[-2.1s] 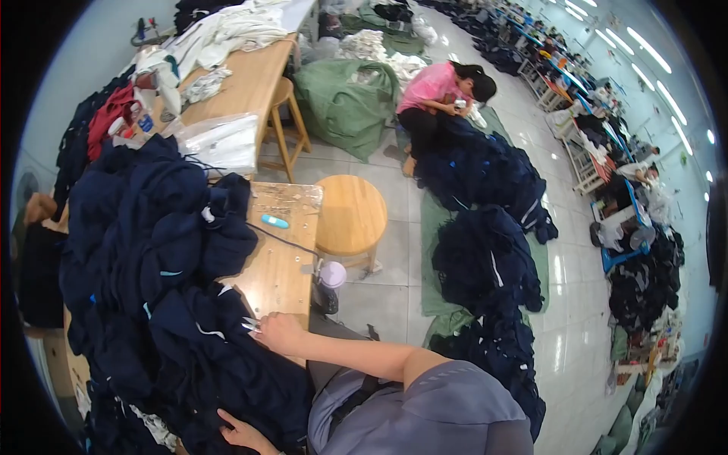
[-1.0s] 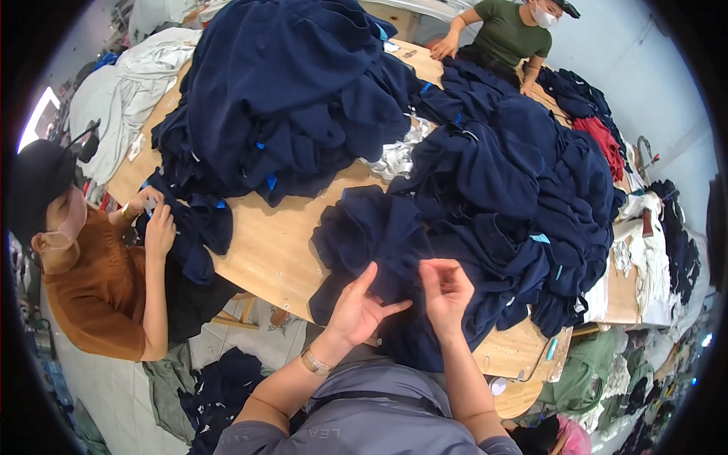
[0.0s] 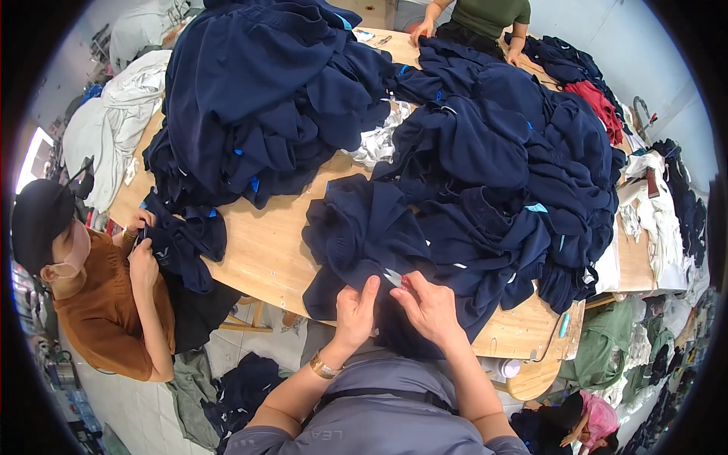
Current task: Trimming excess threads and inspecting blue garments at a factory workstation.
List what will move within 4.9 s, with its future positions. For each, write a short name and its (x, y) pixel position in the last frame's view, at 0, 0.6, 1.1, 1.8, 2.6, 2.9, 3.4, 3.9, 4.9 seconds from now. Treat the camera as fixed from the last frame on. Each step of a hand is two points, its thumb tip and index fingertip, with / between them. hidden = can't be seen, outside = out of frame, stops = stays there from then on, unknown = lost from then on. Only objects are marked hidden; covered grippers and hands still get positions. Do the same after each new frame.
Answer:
red-handled thread snips: (397, 280) (388, 278) (408, 261) (450, 260) (295, 125) (379, 221) (477, 232) (438, 269) (430, 276)
navy shirt with blue sleeve trim: (370, 250) (366, 246) (362, 248) (406, 255) (386, 272) (396, 287) (403, 271) (393, 272) (394, 270)
left hand: (374, 279)/(380, 289) (352, 274)/(367, 285) (346, 266)/(359, 276) (354, 273)/(370, 232) (375, 265)/(360, 258) (384, 266)/(375, 255) (410, 259)/(399, 249) (412, 282)/(406, 265) (411, 276)/(400, 267)
right hand: (392, 291)/(408, 287) (368, 283)/(376, 266) (398, 269)/(399, 275) (436, 258)/(442, 238) (311, 137)/(301, 121) (383, 230)/(373, 222) (459, 238)/(448, 238) (417, 266)/(425, 255) (420, 282)/(442, 288)

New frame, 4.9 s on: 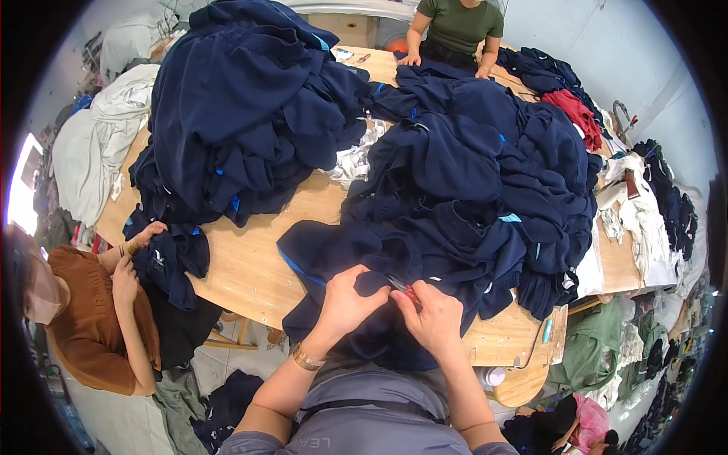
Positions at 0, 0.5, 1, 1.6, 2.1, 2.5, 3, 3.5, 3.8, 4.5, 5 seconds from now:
red-handled thread snips: (404, 289) (405, 284) (442, 265) (427, 273) (425, 236) (412, 257) (421, 264) (428, 267) (434, 270) (434, 269) (426, 267)
heap of navy garments: (250, 111) (250, 111) (250, 111) (250, 111) (250, 111) (254, 100) (247, 99) (241, 98) (225, 100) (225, 96) (218, 99)
left hand: (386, 290)/(375, 281) (388, 290)/(374, 280) (392, 307)/(379, 291) (400, 310)/(403, 298) (338, 180)/(324, 132) (288, 137)/(300, 93) unknown
right hand: (394, 295)/(416, 300) (395, 290)/(417, 295) (434, 270)/(442, 280) (411, 302)/(424, 284) (417, 238)/(432, 243) (409, 255)/(420, 254) (419, 261)/(430, 262) (422, 264)/(435, 264) (428, 268)/(439, 265) (428, 262)/(440, 261) (424, 266)/(435, 265)

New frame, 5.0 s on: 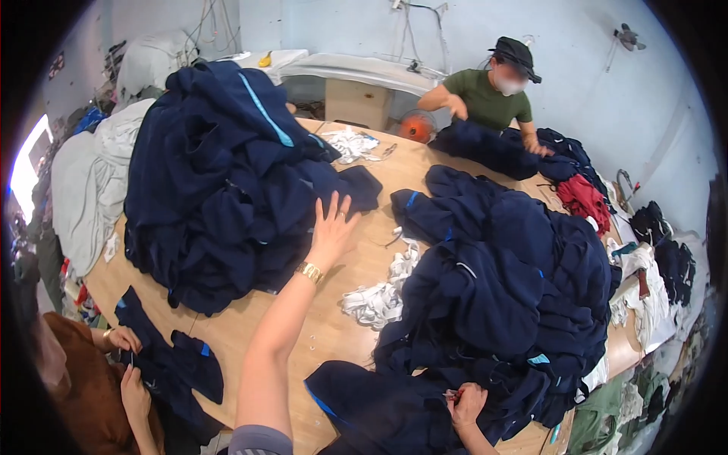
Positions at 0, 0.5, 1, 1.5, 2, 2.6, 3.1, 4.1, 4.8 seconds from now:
red-handled thread snips: (452, 395) (458, 392) (456, 391) (457, 390) (459, 380) (463, 399) (478, 397) (463, 435) (481, 434)
navy shirt with blue sleeve trim: (387, 412) (387, 412) (387, 412) (387, 412) (387, 412) (402, 418) (409, 425) (419, 433) (421, 438)
heap of navy garments: (233, 188) (236, 188) (226, 194) (208, 200) (199, 200) (204, 212) stops
left hand: (353, 245)/(357, 215) (304, 246)/(314, 235) (264, 272)/(274, 258) (215, 300)/(221, 287) (262, 303)/(248, 296) (387, 412)/(380, 404) (352, 395)/(342, 384) (417, 436)/(411, 434) outside/(415, 427)
right hand: (449, 393)/(461, 394) (455, 394)/(467, 390) (452, 393)/(466, 390) (453, 392)/(467, 389) (452, 381)/(465, 380) (443, 402)/(459, 396) (454, 404)/(466, 406) outside/(454, 445) (441, 446)/(461, 445)

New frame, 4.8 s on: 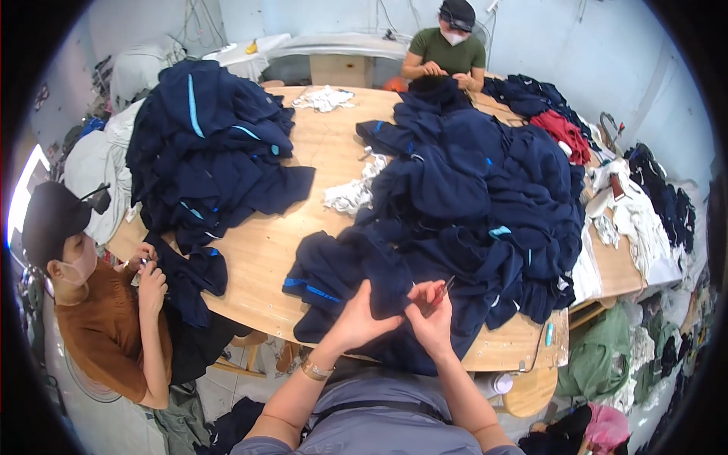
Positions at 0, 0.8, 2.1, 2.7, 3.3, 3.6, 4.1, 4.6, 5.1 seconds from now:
red-handled thread snips: (444, 289) (410, 278) (428, 276) (470, 271) hidden hidden hidden hidden hidden
navy shirt with blue sleeve trim: (381, 284) (362, 299) (352, 276) (347, 294) stops
left hand: (398, 320)/(382, 287) (318, 273)/(336, 268) (315, 250)/(329, 246) (335, 422)/(398, 412) (375, 432)/(408, 410) (366, 424)/(381, 406) (357, 422)/(380, 404) (340, 420)/(373, 394) (335, 428)/(365, 398)
right hand: (407, 305)/(426, 300) (375, 294)/(397, 290) (380, 296)/(410, 286) (468, 255)/(456, 288) (550, 399)/(487, 386) (537, 392)/(477, 383) (521, 383)/(454, 378) (501, 385)/(440, 380) (487, 383)/(424, 384)

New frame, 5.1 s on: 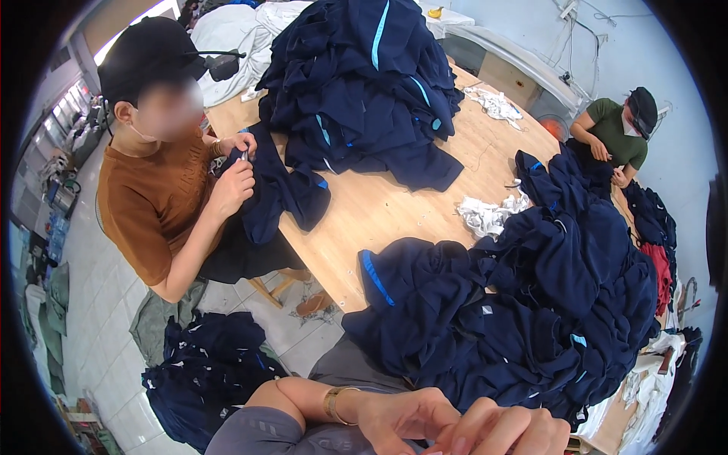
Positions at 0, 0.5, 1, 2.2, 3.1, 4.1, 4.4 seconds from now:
red-handled thread snips: hidden hidden (547, 360) (512, 302) (517, 350) (475, 376) (472, 344)
navy shirt with blue sleeve trim: (444, 324) (444, 324) (444, 324) (444, 324) (448, 310) (449, 317) (436, 317)
left hand: outside outside/(419, 449) outside (432, 303)/(434, 313) (388, 308)/(403, 298) (438, 268)/(452, 269) (406, 284)/(429, 293)
right hand: outside (602, 439)/outside (589, 345)/(529, 388) (509, 289)/(502, 295) (494, 327)/(500, 343) (465, 364)/(473, 380) (446, 338)/(467, 354)

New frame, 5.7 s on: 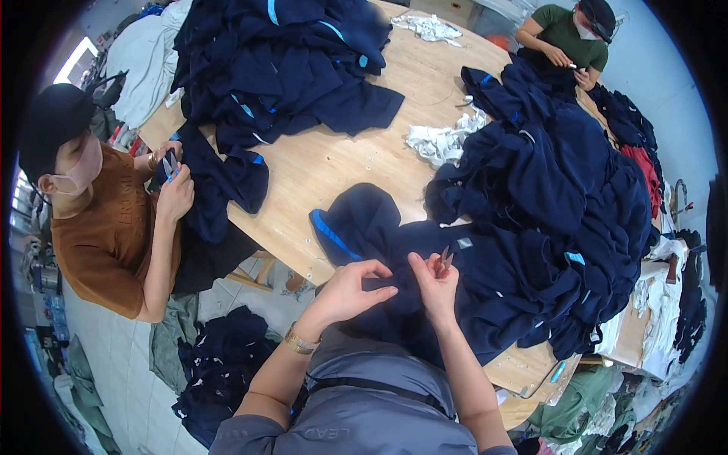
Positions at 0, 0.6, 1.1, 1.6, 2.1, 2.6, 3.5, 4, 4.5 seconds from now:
red-handled thread snips: (445, 260) (466, 249) (415, 278) (458, 259) (423, 286) (422, 285) (424, 283) (431, 292) (429, 283)
navy shirt with blue sleeve trim: (404, 273) (407, 278) (407, 281) (414, 286) (416, 276) stops
left hand: (392, 291)/(389, 270) (395, 294)/(394, 274) (405, 292)/(399, 273) stops
right hand: (411, 253)/(427, 276) (444, 252)/(438, 256) (412, 273)/(418, 270) (462, 264)/(437, 271) (417, 295)/(432, 294) (415, 294)/(434, 294) (417, 294)/(436, 291) (417, 291)/(419, 282) (424, 294)/(442, 293)

